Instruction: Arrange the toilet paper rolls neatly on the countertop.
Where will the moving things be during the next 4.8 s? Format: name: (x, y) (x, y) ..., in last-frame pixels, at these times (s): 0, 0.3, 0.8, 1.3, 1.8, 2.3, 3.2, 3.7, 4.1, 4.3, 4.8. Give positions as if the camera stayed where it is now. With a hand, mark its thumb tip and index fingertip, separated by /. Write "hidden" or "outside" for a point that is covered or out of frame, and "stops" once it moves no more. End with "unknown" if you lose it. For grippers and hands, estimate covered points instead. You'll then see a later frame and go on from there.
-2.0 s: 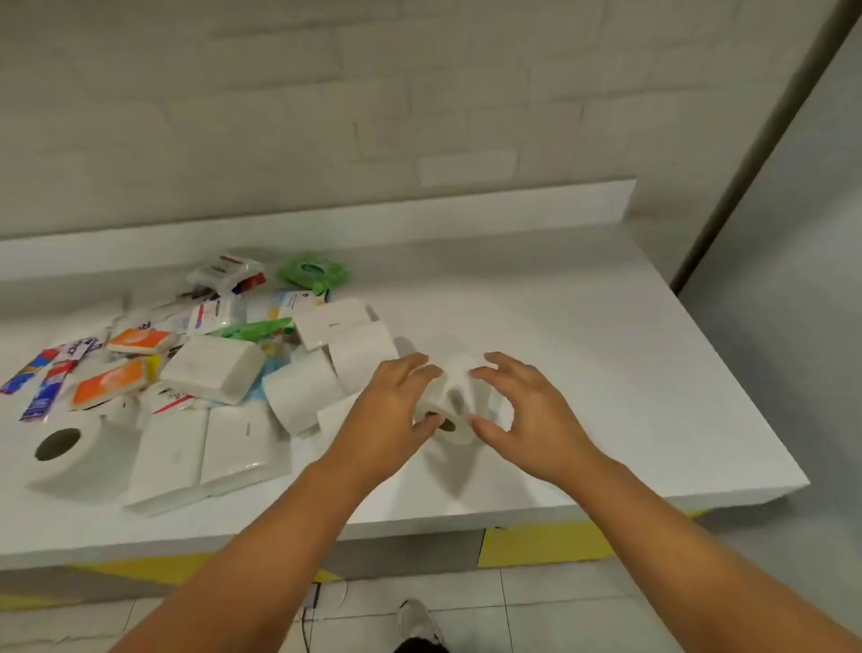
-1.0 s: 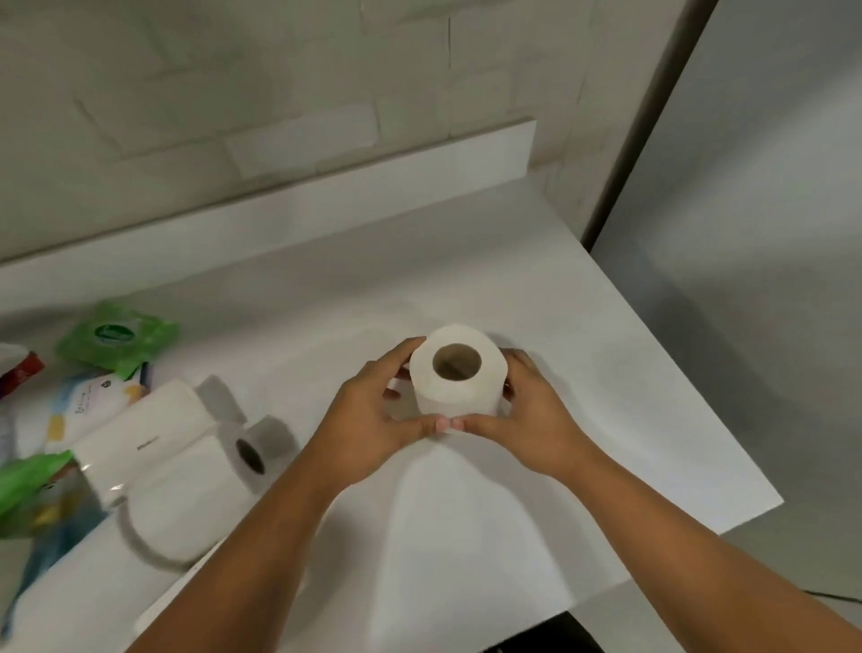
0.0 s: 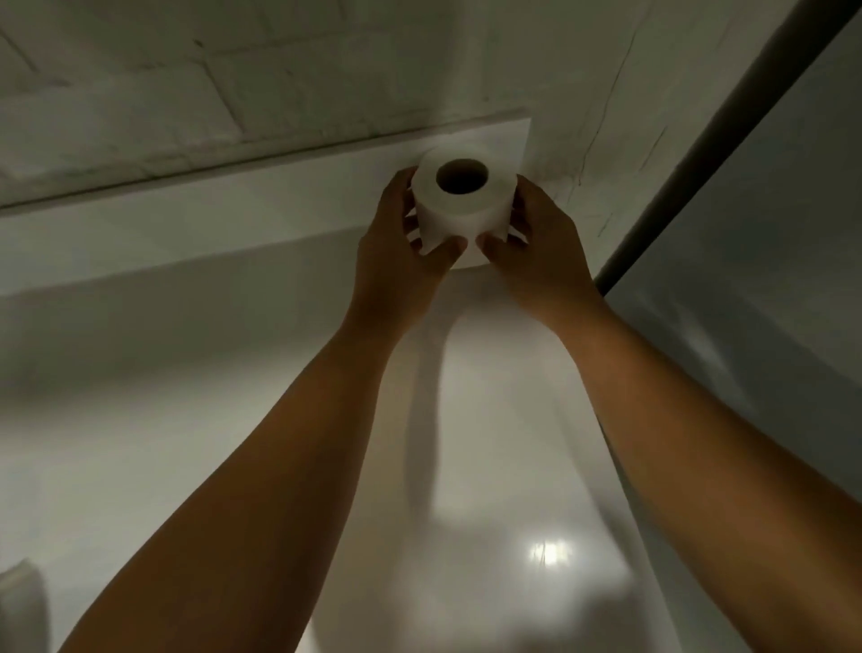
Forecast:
white toilet paper roll: outside outside outside outside outside outside (376, 442) (496, 304) (484, 276) (484, 275) (483, 282)
left hand: (469, 238)/(420, 172) (469, 239)/(417, 171) (367, 372)/(335, 290) outside outside outside (349, 559)/(308, 434) (489, 360)/(453, 275) (479, 314)/(440, 248) (478, 318)/(442, 245) (461, 342)/(423, 264)
right hand: (477, 234)/(495, 176) (479, 230)/(495, 175) (399, 382)/(421, 302) outside outside outside (347, 552)/(393, 423) (509, 349)/(528, 284) (499, 313)/(520, 253) (497, 308)/(517, 257) (511, 325)/(545, 278)

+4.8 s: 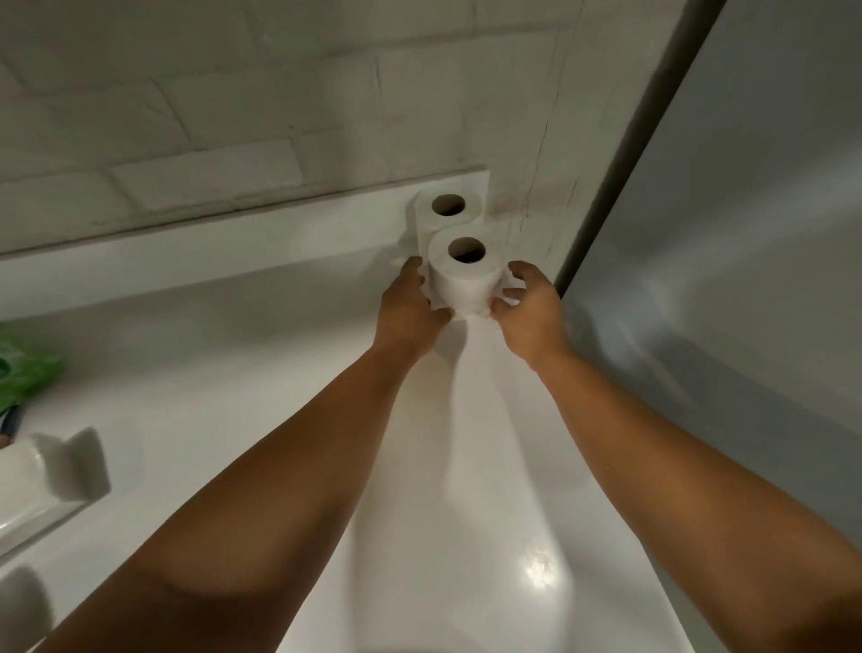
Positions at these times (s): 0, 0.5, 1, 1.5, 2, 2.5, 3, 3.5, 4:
white toilet paper roll: outside outside outside outside outside (158, 475) (400, 323) (457, 184) (456, 164)
left hand: (454, 310)/(425, 261) (281, 390)/(251, 333) outside outside outside (84, 551)/(50, 436) (391, 362)/(373, 279) (453, 216)/(427, 159) (454, 196)/(424, 141)
right hand: (487, 297)/(506, 267) (319, 394)/(324, 356) outside outside outside (127, 560)/(210, 428) (414, 358)/(431, 299) (486, 202)/(489, 172) (477, 183)/(480, 158)

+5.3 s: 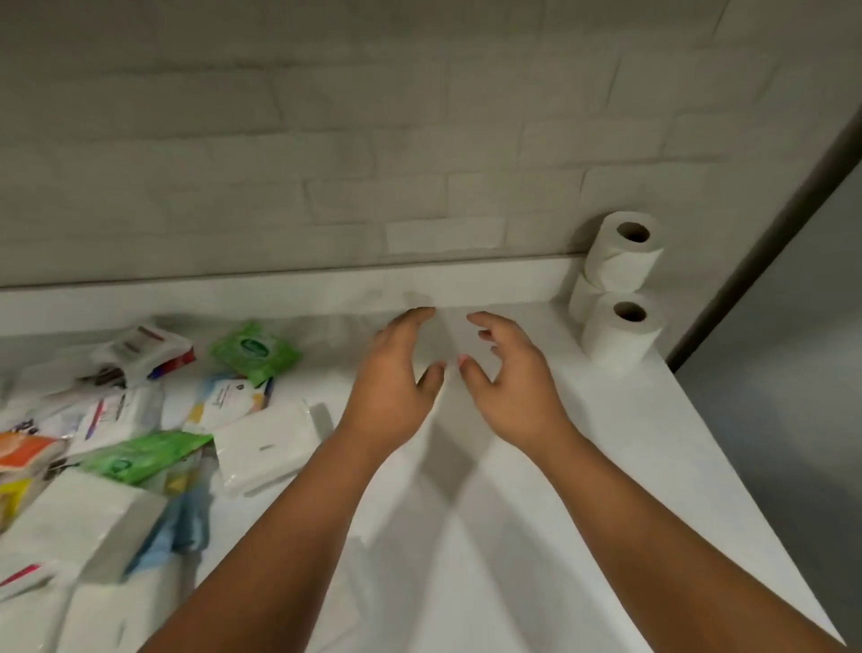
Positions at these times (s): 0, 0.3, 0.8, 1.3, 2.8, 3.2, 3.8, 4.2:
white toilet paper roll: outside outside outside outside (521, 406) (635, 332) (638, 293) (641, 290)
left hand: (441, 361)/(430, 309) (262, 447)/(261, 395) outside outside (524, 447)/(516, 360) (650, 349)/(632, 289) (644, 305)/(612, 266) (648, 313)/(615, 275)
right hand: (463, 359)/(470, 316) (289, 441)/(292, 399) outside outside (539, 449)/(545, 376) (655, 354)/(664, 311) (666, 303)/(671, 276) (669, 304)/(670, 281)

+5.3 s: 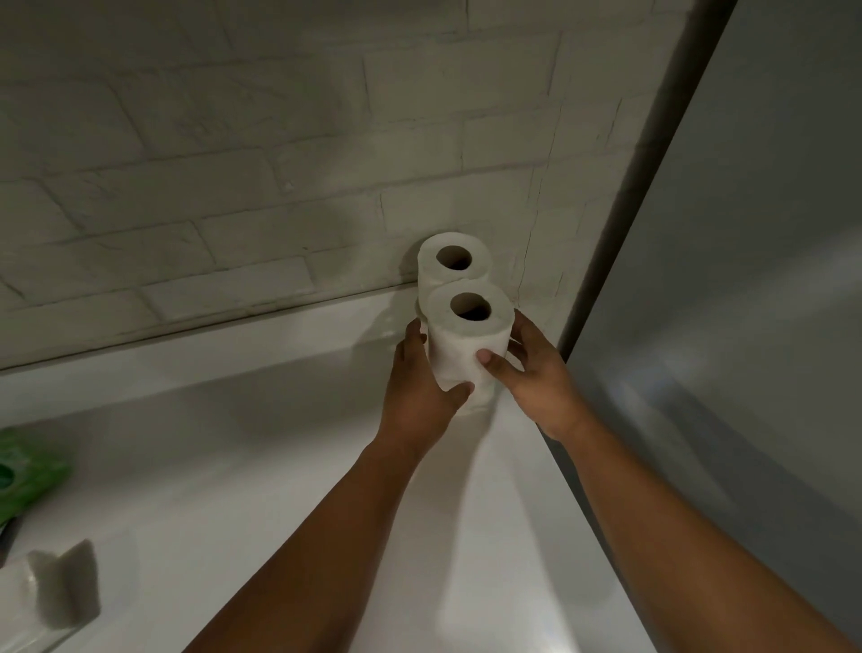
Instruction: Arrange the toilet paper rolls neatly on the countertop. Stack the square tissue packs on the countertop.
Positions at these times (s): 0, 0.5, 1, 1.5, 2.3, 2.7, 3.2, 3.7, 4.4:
white square tissue pack: (24, 606) (24, 606) (24, 606) (24, 606) (24, 606) (24, 606) (27, 614) (138, 551) (341, 401)
left hand: (476, 385)/(424, 323) (391, 289)/(410, 305) (409, 276)/(459, 289) (409, 275)/(456, 289) (264, 430)/(261, 399) outside outside (70, 638)/(54, 554) (325, 428)/(307, 414)
right hand: (477, 347)/(493, 307) (518, 269)/(470, 298) (508, 269)/(456, 284) (511, 268)/(463, 294) (317, 418)/(308, 389) (23, 650)/(25, 600) outside/(24, 590) (128, 555)/(137, 544) (359, 398)/(364, 421)

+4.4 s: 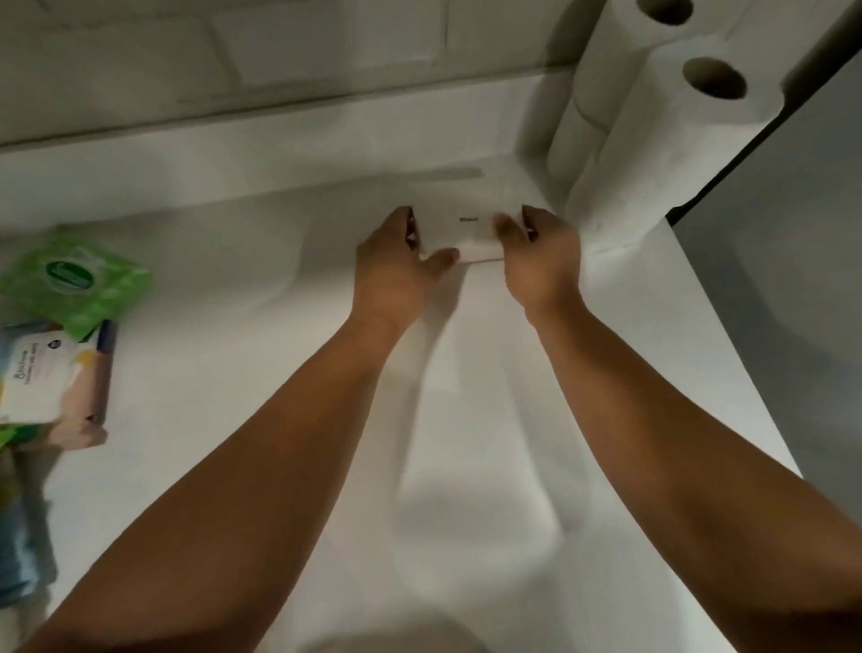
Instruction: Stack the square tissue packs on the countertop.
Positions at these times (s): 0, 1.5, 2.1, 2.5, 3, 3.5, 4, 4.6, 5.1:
white square tissue pack: (467, 224) (483, 163) stops
white square tissue pack: (233, 623) (233, 623) (233, 623) (237, 614) (274, 581) (428, 407) (496, 253) (494, 224) (492, 224)
left hand: (457, 252)/(429, 234) (356, 353)/(350, 309) outside/(131, 602) outside/(117, 616) outside/(172, 583) (371, 451)/(357, 411) (465, 271)/(454, 258) (467, 231)/(468, 218) (464, 226)/(460, 222)
right hand: (501, 218)/(505, 246) (417, 353)/(418, 316) (215, 637)/(208, 570) outside/(217, 617) outside/(270, 615) (474, 442)/(477, 425) (537, 272)/(539, 257) (523, 213)/(523, 197) (523, 213)/(538, 170)

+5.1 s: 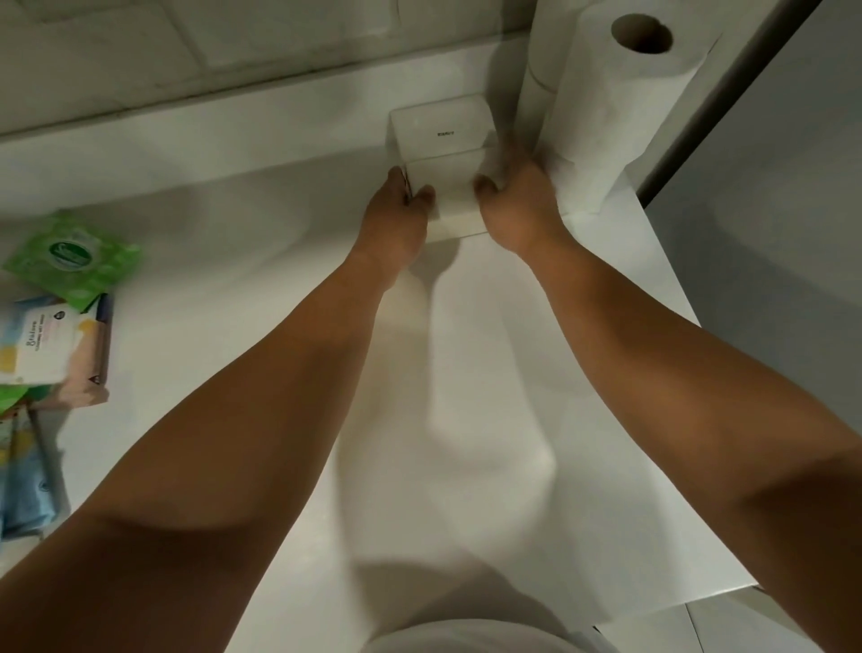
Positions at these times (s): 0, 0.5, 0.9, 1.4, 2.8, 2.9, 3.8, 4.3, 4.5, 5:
white square tissue pack: outside outside outside outside (176, 383) (228, 361) (439, 105) (444, 102) (445, 101) (429, 98)
left hand: (423, 194)/(422, 192) (322, 278)/(323, 253) (87, 434)/(93, 398) outside (90, 426)/(62, 375) (150, 395)/(124, 348) (423, 138)/(405, 108) (433, 123)/(412, 118) (435, 122)/(413, 120) (338, 139)/(330, 123)
right hand: (480, 180)/(495, 138) (382, 287)/(385, 244) (135, 431)/(125, 376) outside (189, 409)/(225, 375) (252, 379)/(280, 351) (478, 107)/(483, 89) (482, 97)/(483, 95) (487, 95)/(489, 96) (416, 171)/(425, 132)

